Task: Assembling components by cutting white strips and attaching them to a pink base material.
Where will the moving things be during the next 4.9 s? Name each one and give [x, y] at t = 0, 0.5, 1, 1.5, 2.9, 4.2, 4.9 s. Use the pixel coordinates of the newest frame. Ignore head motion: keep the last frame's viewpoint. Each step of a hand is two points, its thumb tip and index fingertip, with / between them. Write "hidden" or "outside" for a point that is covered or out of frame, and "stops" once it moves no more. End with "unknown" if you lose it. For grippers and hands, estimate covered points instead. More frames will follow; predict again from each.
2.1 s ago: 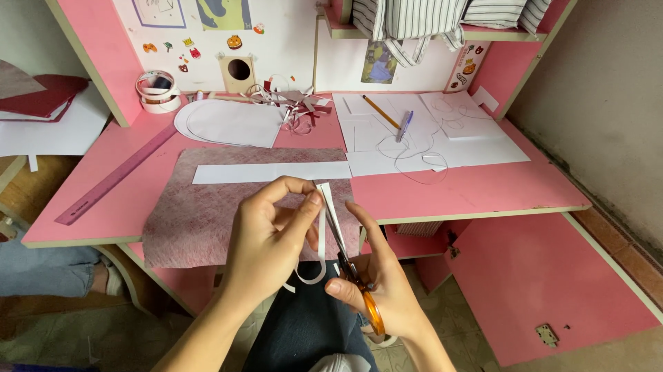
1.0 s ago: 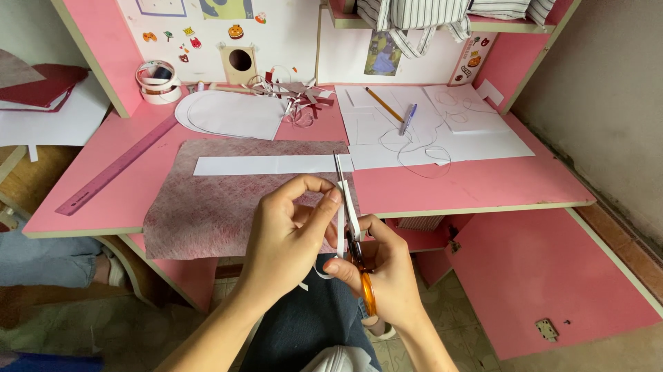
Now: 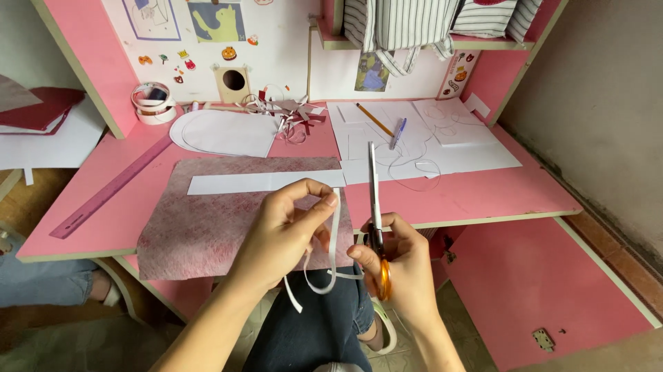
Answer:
orange-handled scissors: [377, 240] [374, 235] [432, 223] [365, 178] stops
thin white tape strip: [333, 263] [337, 143] [420, 138] hidden [361, 114] [311, 122] [271, 111]
thin white tape strip: [377, 215] [413, 200] [516, 207] [501, 221] [453, 236] [404, 165] [404, 165]
left hand: [338, 200]/[337, 208] [377, 179]/[327, 112] [456, 175]/[404, 112] [393, 138]/[367, 80] [355, 132]/[330, 70] [261, 144]/[259, 89] [234, 144]/[230, 84]
right hand: [347, 248]/[366, 240] [355, 239]/[402, 231] [446, 239]/[500, 234] [503, 219]/[484, 238] [490, 218]/[495, 238] [317, 142]/[323, 138] [289, 129]/[290, 123]

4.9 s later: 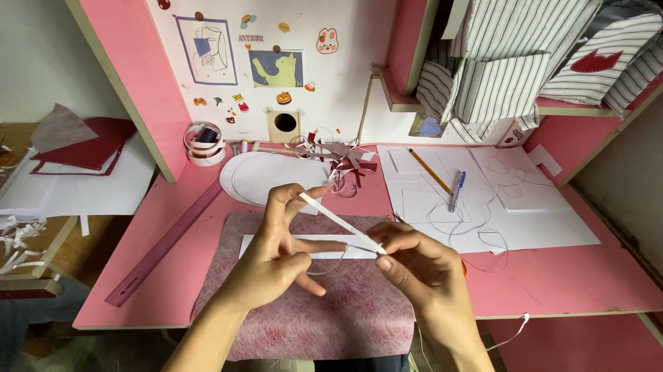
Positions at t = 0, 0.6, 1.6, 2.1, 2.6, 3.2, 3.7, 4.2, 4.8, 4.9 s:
thin white tape strip: [357, 232] [376, 255] [415, 288] [417, 294] [392, 298] [426, 293] [456, 352] [414, 283] [368, 269] [354, 265]
left hand: [309, 258]/[313, 197] [309, 268]/[324, 203] [340, 253]/[343, 222] [326, 261]/[340, 251] [329, 251]/[334, 250] [371, 274]/[361, 269] [419, 277]/[409, 277] [393, 228]/[386, 229] [315, 206]/[309, 206] [295, 218]/[291, 219]
right hand: [379, 263]/[382, 256] [437, 248]/[385, 243] [464, 226]/[408, 242] [424, 247]/[400, 262] [399, 292]/[390, 305] [456, 307]/[417, 284] [538, 292]/[527, 285] [413, 348]/[414, 334] [418, 350]/[416, 332] [426, 342]/[423, 327]

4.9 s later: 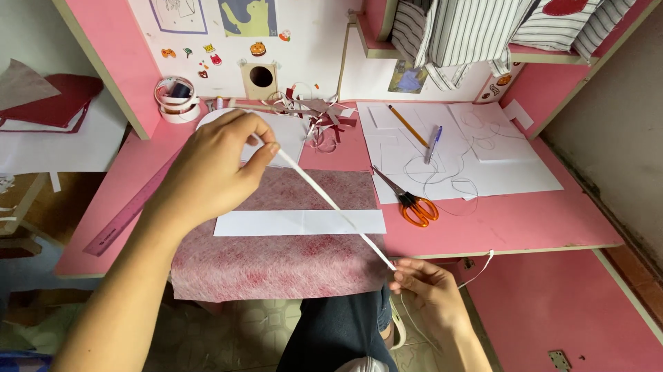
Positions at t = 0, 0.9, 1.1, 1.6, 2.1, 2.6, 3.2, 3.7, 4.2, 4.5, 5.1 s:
thin white tape strip: [331, 204] [301, 224] [301, 227] stops
left hand: [270, 149]/[266, 151] [226, 222]/[221, 223] [222, 223]/[218, 229] [223, 226]/[218, 226] [225, 232]/[219, 227] stops
right hand: [401, 277]/[399, 264] [376, 225]/[383, 212] [376, 217]/[381, 212] [372, 224]/[377, 215] [374, 229]/[380, 219] [374, 231]/[383, 220] [373, 233]/[383, 222] [372, 233]/[380, 222] stops

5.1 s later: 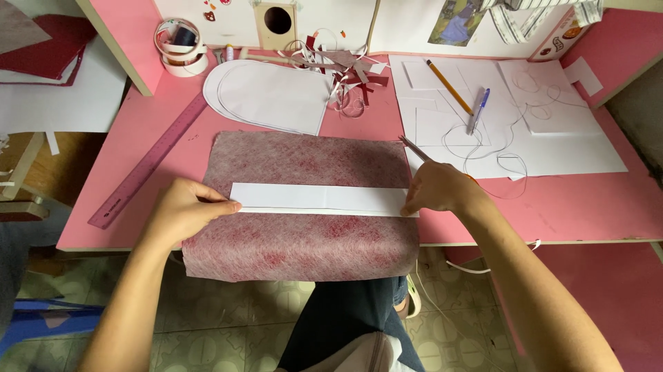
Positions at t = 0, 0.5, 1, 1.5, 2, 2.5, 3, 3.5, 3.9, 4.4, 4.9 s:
thin white tape strip: [482, 271] [482, 271] [482, 271] [482, 271] [482, 271] [482, 271] [482, 271] [482, 271] [507, 276] [543, 298] [563, 298]
wide white paper strip: [324, 198] [324, 198] [324, 198] [324, 198] [324, 198] [324, 198] [329, 198] [330, 198] [305, 184] [339, 205] [339, 205]
left hand: [236, 212]/[231, 205] [240, 210]/[233, 206] [298, 202]/[291, 174] [307, 228]/[294, 199] [259, 223]/[244, 182] [303, 241]/[297, 204] [312, 217]/[297, 207] [343, 214]/[326, 207] [305, 200]/[307, 199] [337, 218]/[338, 216] [352, 249]/[363, 233]
right hand: [403, 216]/[408, 205] [403, 217]/[410, 206] [403, 216]/[410, 195] [406, 215]/[411, 192] [420, 206]/[408, 193] [338, 242]/[352, 199] [407, 246]/[425, 214] [435, 256]/[455, 224] [547, 256]/[534, 250] [554, 258]/[543, 258] [582, 260]/[562, 266]

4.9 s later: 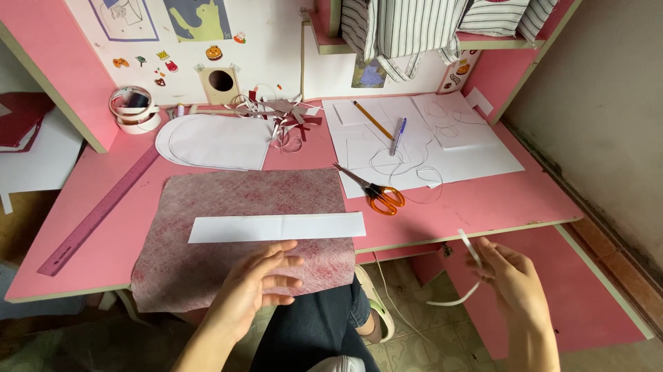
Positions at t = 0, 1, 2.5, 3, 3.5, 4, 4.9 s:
thin white tape strip: [478, 279] [336, 290] [328, 228] [329, 223] [330, 221] [330, 225] [329, 227]
left hand: [284, 258]/[297, 245] [311, 257]/[309, 263] [323, 234]/[318, 233] [321, 229]/[315, 230] [323, 227]/[317, 228] [319, 231]/[314, 233] [320, 234]/[313, 234]
right hand: [480, 242]/[468, 250] [358, 241]/[331, 267] [366, 235]/[367, 223] [360, 223]/[358, 221] [361, 230]/[359, 225] [363, 231]/[361, 233] [365, 234]/[362, 235]

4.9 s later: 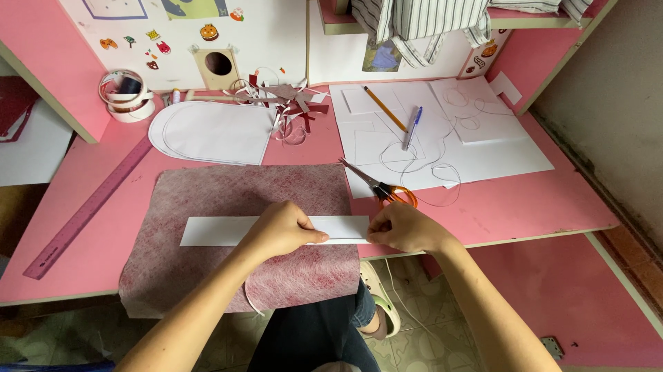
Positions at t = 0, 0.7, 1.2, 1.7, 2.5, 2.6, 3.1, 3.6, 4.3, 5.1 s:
thin white tape strip: [331, 240] [331, 241] [329, 242] [322, 243] [287, 242] [283, 241] [265, 240] [265, 240] [263, 241] [256, 243]
left hand: [323, 241]/[315, 239] [323, 245]/[316, 242] [322, 245]/[313, 242] [323, 244]/[302, 246] [312, 222]/[280, 240] [298, 230]/[283, 244] [244, 235]/[224, 249] [243, 239]/[235, 241] [242, 240]/[234, 243] [243, 243]/[230, 245]
right hand: [372, 239]/[369, 239] [372, 241]/[373, 244] [388, 231]/[390, 223] [345, 269]/[360, 242] [298, 274]/[333, 239] [299, 275]/[332, 240] [301, 278]/[327, 243] [299, 279]/[324, 242] [300, 280]/[323, 242] [225, 304]/[271, 235]

